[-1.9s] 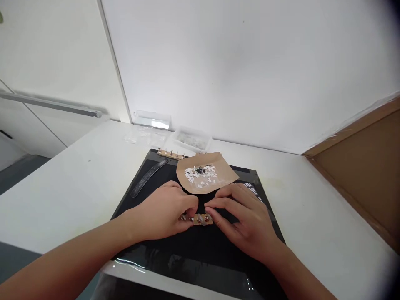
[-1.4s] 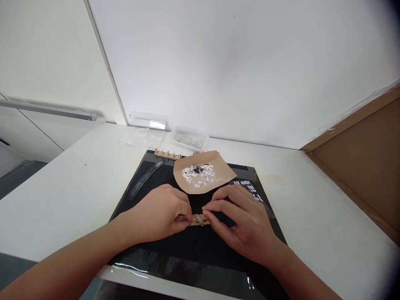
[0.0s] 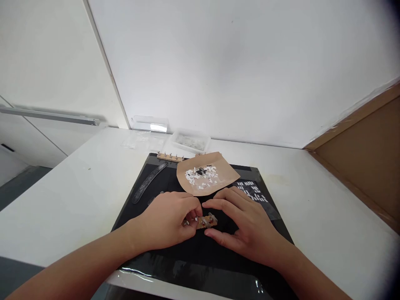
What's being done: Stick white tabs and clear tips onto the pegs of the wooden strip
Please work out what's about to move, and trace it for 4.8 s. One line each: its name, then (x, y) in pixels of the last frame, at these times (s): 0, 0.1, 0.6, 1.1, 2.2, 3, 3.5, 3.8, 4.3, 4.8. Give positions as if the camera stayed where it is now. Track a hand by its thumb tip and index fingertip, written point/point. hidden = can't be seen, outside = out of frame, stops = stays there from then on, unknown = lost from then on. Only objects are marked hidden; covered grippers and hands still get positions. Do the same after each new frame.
metal peg with clear nail tip: (196, 220) (197, 218) (212, 207) (218, 210) (220, 218) (226, 231) (221, 229) (221, 229) (218, 225) (214, 225)
left hand: (193, 222)/(197, 219) (198, 220)/(199, 217) (212, 210)/(211, 206) (213, 217)/(212, 213) (214, 223)/(223, 218) (220, 233)/(227, 229) (214, 231)/(222, 228) (216, 226)/(223, 225) (209, 223)/(216, 223) (207, 219)/(214, 223)
right hand: (206, 227)/(206, 209) (209, 221)/(207, 207) (208, 219)/(204, 210) (220, 214)/(215, 231) (222, 217)/(230, 233) (227, 219)/(233, 244) (222, 223)/(227, 240) (221, 224)/(227, 238) (219, 223)/(223, 236) (215, 222)/(221, 238)

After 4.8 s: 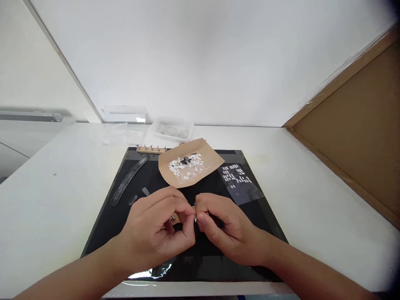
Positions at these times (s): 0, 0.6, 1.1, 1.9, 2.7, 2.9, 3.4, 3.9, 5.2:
metal peg with clear nail tip: (196, 218) (197, 215) (195, 214) (204, 210) (205, 203) (203, 196) (211, 183) (194, 197) (179, 217)
left hand: (188, 213)/(195, 217) (190, 213)/(197, 212) (187, 211)/(192, 214) (194, 213)/(200, 210) (175, 182)/(176, 183) (168, 172)/(170, 172) (162, 164)/(167, 163) (185, 239)/(183, 187) (180, 245)/(171, 212)
right hand: (196, 215)/(204, 230) (198, 213)/(201, 224) (196, 215)/(197, 223) (200, 212)/(198, 220) (206, 205)/(184, 206) (206, 200)/(187, 196) (211, 181)/(209, 168) (198, 194)/(196, 196) (185, 214)/(185, 215)

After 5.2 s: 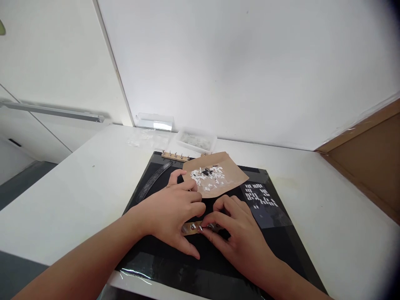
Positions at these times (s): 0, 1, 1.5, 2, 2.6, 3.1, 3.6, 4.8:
left hand: (201, 255)/(194, 220) (206, 248)/(196, 223) (208, 230)/(198, 229) (203, 227)/(200, 230) (198, 226)/(204, 222) (198, 229)/(203, 221) (211, 207)/(204, 198) (202, 201)/(206, 189)
right hand: (205, 224)/(207, 226) (222, 221)/(219, 206) (220, 233)/(217, 205) (225, 242)/(224, 209) (257, 190)/(262, 172) (263, 185)/(266, 189) (261, 198)/(264, 203) (260, 196)/(255, 194)

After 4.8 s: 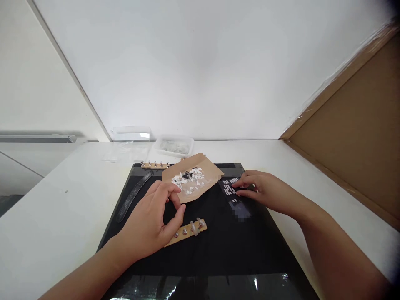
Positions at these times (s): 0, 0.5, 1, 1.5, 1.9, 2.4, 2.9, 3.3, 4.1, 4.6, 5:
metal peg with clear nail tip: (184, 231) (184, 231) (184, 231) (184, 231) (184, 231) (184, 231) (184, 231) (186, 228) (191, 221) (198, 223) (198, 223)
small white adhesive tab: hidden hidden hidden (239, 191) (237, 187) (219, 195) (214, 203) (214, 203) (204, 222) stops
left hand: (179, 207)/(181, 194) (180, 206)/(182, 193) (179, 207)/(182, 194) (180, 207)/(181, 192) (188, 239)/(180, 227) (187, 240)/(182, 232) (184, 231)/(184, 233) (184, 226)/(182, 230) (193, 222)/(196, 223) (196, 228)/(206, 229) (196, 227)/(205, 227)
right hand: (236, 190)/(233, 188) (239, 195)/(238, 192) (238, 193)/(240, 196) (238, 188)/(239, 195) (238, 185)/(238, 189) (222, 193)/(222, 196) (217, 200)/(218, 205) (218, 200)/(218, 204) (212, 221)/(208, 223) stops

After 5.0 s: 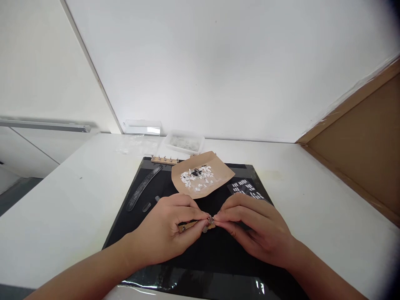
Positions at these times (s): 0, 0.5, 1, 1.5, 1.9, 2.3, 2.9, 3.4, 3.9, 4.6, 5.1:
metal peg with clear nail tip: (209, 219) (209, 220) (209, 220) (209, 214) (209, 215) (208, 218) (209, 217) (208, 219) (207, 210) (208, 206) (208, 216)
small white adhesive tab: (213, 218) (212, 219) (211, 219) (211, 214) (210, 214) (209, 217) (210, 215) (208, 218) (208, 208) (209, 205) (207, 215)
left hand: (207, 222)/(215, 224) (206, 222)/(214, 226) (206, 224)/(213, 228) (205, 217)/(212, 216) (205, 216)/(209, 214) (206, 219)/(210, 218) (207, 219)/(209, 217) (206, 218)/(209, 218) (207, 215)/(210, 217) (200, 213)/(208, 206) (208, 221)/(210, 215)
right hand: (221, 219)/(216, 220) (221, 220)/(214, 221) (220, 219)/(212, 221) (215, 224)/(215, 214) (214, 216)/(213, 216) (210, 219)/(212, 222) (212, 218)/(211, 219) (210, 218)/(209, 218) (210, 210)/(208, 210) (211, 207)/(205, 207) (209, 216)/(208, 222)

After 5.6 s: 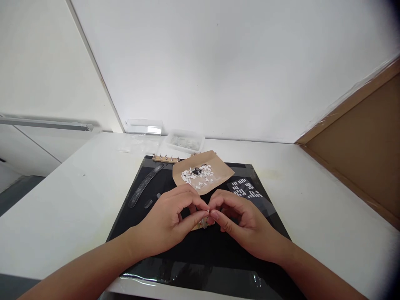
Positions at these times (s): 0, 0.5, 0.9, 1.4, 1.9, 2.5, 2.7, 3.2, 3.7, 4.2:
metal peg with clear nail tip: (209, 212) (210, 212) (212, 213) (210, 214) (208, 213) (205, 215) (205, 215) (205, 215) (205, 216) (204, 219)
small white adhesive tab: (209, 211) (210, 210) (213, 212) (211, 212) (208, 212) (205, 214) (205, 214) (205, 214) stops
left hand: (206, 213)/(209, 213) (210, 218)/(211, 213) (208, 219)/(212, 218) (203, 217)/(208, 216) (200, 219)/(206, 217) (197, 216)/(202, 219) (198, 217)/(203, 218) (196, 215)/(200, 219) (194, 216)/(199, 220) (196, 222)/(200, 224)
right hand: (211, 213)/(210, 218) (212, 211)/(211, 214) (213, 214)/(210, 217) (211, 213)/(208, 215) (209, 215)/(206, 216) (208, 218)/(206, 219) (208, 217)/(206, 219) (206, 218)/(205, 220) (206, 219)/(204, 221) (205, 216)/(202, 220)

